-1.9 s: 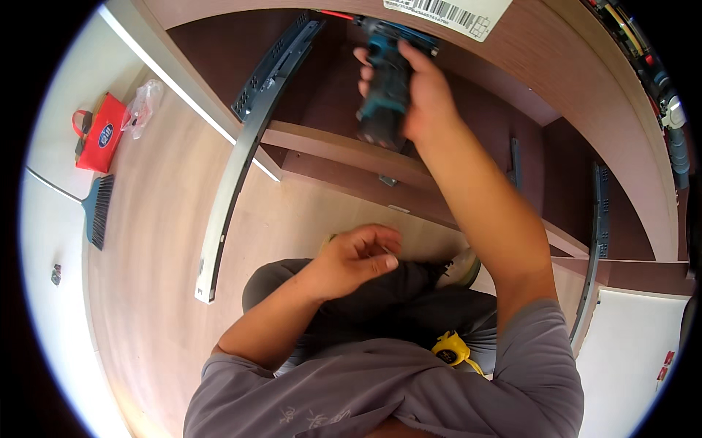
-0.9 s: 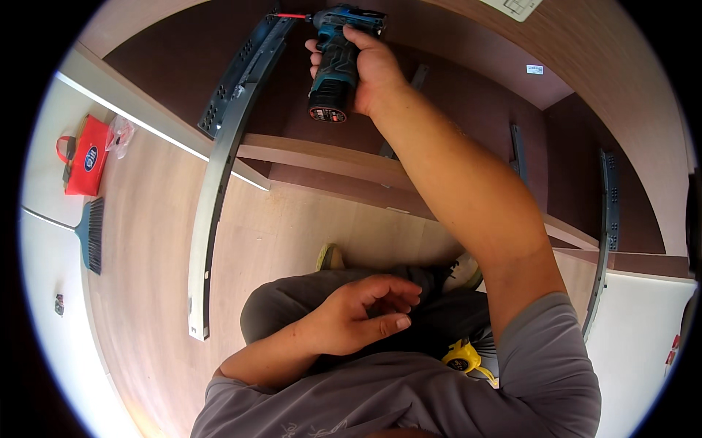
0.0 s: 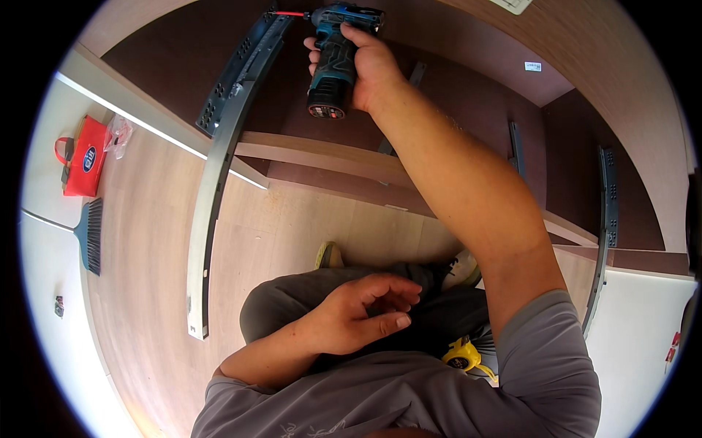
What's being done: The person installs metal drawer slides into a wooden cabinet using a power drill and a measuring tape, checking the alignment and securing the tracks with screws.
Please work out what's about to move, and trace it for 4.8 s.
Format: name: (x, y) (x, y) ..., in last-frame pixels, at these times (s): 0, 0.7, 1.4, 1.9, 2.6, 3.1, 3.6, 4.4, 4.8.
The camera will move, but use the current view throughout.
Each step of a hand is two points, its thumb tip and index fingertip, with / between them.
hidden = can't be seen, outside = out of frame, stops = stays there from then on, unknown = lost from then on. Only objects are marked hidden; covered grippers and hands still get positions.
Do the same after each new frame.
teal cordless drill with red bit: (338, 53) (337, 53) (336, 50) (483, 143) (512, 300) (508, 300) (511, 300) (521, 316) (504, 310)
long metal drawer slide: (223, 149) (223, 149) (223, 149) (223, 149) (242, 89) (247, 67) stops
small brass screw: hidden hidden hidden hidden (686, 182) (686, 182) (673, 148) (466, 253) (427, 246)
left hand: (405, 322)/(417, 290) (403, 322)/(415, 292) (423, 333)/(437, 301) (391, 301)/(392, 272) (366, 264)/(376, 221) (659, 300)/(671, 290) (676, 156)/(674, 138) (472, 241)/(477, 231) (424, 244)/(427, 234)
right hand: (344, 27)/(321, 33) (344, 28)/(322, 33) (333, 23)/(317, 33) (493, 123)/(454, 120) (516, 302)/(492, 292) (500, 299)/(492, 285) (506, 297)/(498, 281) (508, 327)/(497, 301) (489, 319)/(484, 293)

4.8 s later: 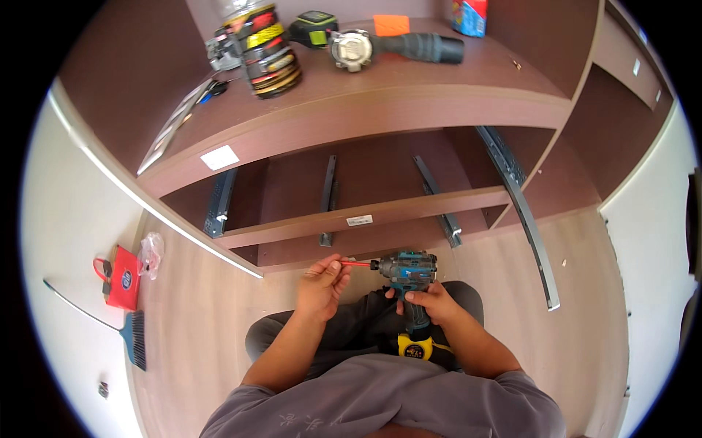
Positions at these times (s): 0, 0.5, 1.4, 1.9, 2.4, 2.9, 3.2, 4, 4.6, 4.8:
teal cordless drill with red bit: (411, 283) (405, 274) (506, 75) (495, 61) (556, 84) stops
yellow tape measure: (415, 348) (415, 348) (415, 348) (415, 348) (405, 345) (388, 337) (369, 338) (361, 318) (288, 300) (251, 265)
left hand: (331, 261)/(334, 255) (327, 257)/(330, 251) (363, 291)/(363, 282) (371, 305)/(372, 292) (372, 311)/(375, 298) (368, 333)/(387, 298) (363, 326)/(379, 302) (368, 322)/(362, 303) (301, 281)/(300, 284) (266, 242)/(264, 246)
right hand: (407, 296)/(395, 279) (401, 299)/(393, 277) (530, 98)/(514, 58) (513, 82)/(499, 50) (406, 359)/(401, 327) (385, 346)/(381, 319) (368, 335)/(368, 312) (404, 301)/(409, 287) (506, 245)/(513, 226) (525, 276)/(533, 260)

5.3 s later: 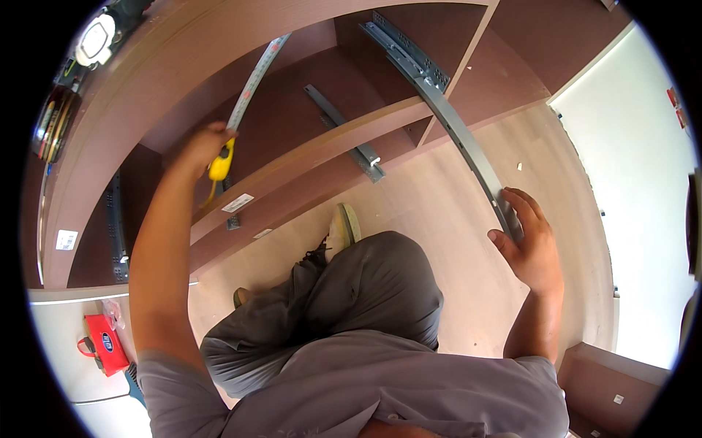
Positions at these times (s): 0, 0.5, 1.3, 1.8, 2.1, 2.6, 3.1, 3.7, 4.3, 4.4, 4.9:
yellow tape measure: (220, 162) (312, 139) (317, 148) (288, 164) (283, 153) (292, 152) (298, 151) (301, 149) (303, 148) stops
long metal drawer slide: (452, 123) (434, 115) (434, 115) (434, 115) (434, 115) (434, 115) (434, 115) (436, 116) (435, 115) (435, 115) (420, 109)
left hand: (232, 130)/(233, 136) (329, 113)/(330, 120) (334, 123)/(335, 130) (300, 145)/(301, 148) (307, 132)/(306, 140) (319, 127)/(318, 135) (324, 125)/(326, 131) (328, 124)/(329, 131) (330, 125)/(332, 130) stops
right hand: (497, 233)/(512, 194) (503, 214)/(518, 173) (366, 81)/(370, 74) (379, 66)/(377, 63) (398, 59)/(392, 45) (485, 127)/(475, 115) (496, 182)/(491, 174) (492, 180)/(487, 160) (488, 175)/(481, 158) (487, 176)/(481, 158) (489, 140)/(481, 121)

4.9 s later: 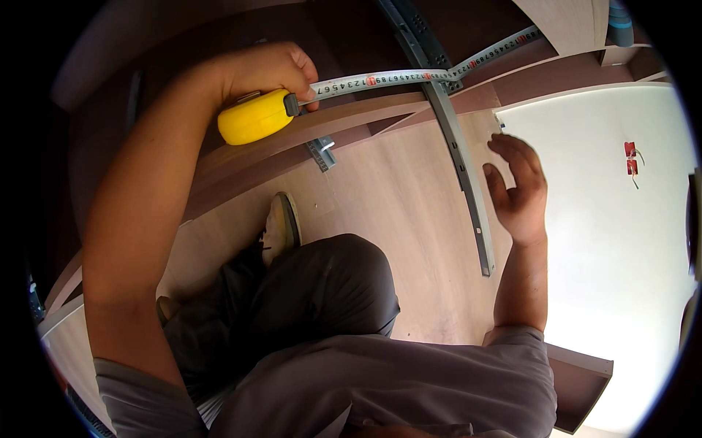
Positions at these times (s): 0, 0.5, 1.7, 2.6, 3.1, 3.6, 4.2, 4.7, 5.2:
yellow tape measure: (257, 117) (256, 120) (227, 104) (222, 97) (236, 83) (270, 78) (285, 86) (277, 89) (272, 92)
left hand: (313, 97)/(311, 104) (313, 96)/(311, 102) (261, 72)/(263, 80) (245, 64)/(242, 66) (251, 45)/(253, 51) (293, 33)/(293, 39) (307, 42)/(307, 50) (301, 45)/(303, 54) (300, 47)/(300, 56)
right hand: (492, 166)/(494, 147) (499, 98)/(481, 73) (461, 39)/(445, 10) outside outside outside (440, 76)/(436, 40) (469, 106)/(466, 71) outside

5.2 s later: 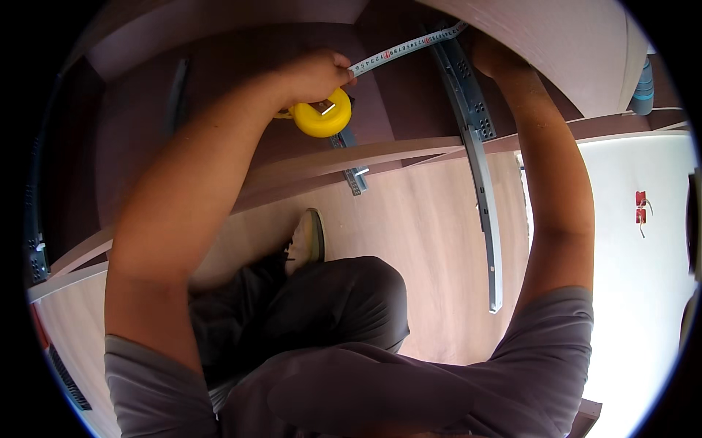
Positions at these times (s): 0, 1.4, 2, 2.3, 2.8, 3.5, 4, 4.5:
right hand: (471, 31)/(474, 11) (485, 236)/(500, 198) (483, 233)/(499, 201) (482, 233)/(499, 201) (492, 237)/(514, 200) (484, 236)/(504, 202) (478, 236)/(504, 200) (476, 236)/(504, 199)

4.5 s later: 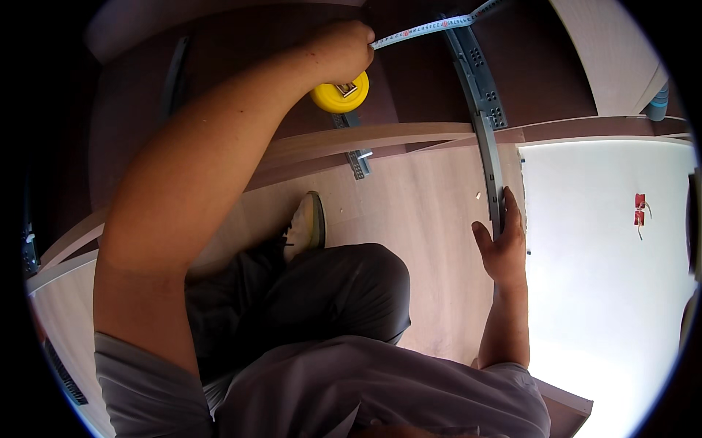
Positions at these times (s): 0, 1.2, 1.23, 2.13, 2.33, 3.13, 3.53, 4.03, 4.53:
teal cordless drill with red bit: (658, 103) (658, 103) (658, 103) (658, 103) (658, 103) (658, 103) (596, 3) hidden (294, 262)
yellow tape measure: (340, 90) (338, 89) (338, 89) (271, 81) (195, 235) (148, 328) (149, 339) (149, 357) hidden
left hand: (366, 52)/(363, 52) (365, 50)/(362, 51) (365, 50)/(361, 51) (291, 30)/(293, 39) (203, 149)/(217, 143) (132, 328)/(144, 323) (136, 336)/(143, 338) (110, 344)/(109, 338) (336, 347)/(324, 288)
right hand: (481, 225)/(510, 190) (493, 222)/(507, 186) (492, 222)/(507, 185) (468, 294)/(491, 266) (424, 313)/(442, 285) (627, 221)/(671, 199) (625, 64)/(607, 10) unknown

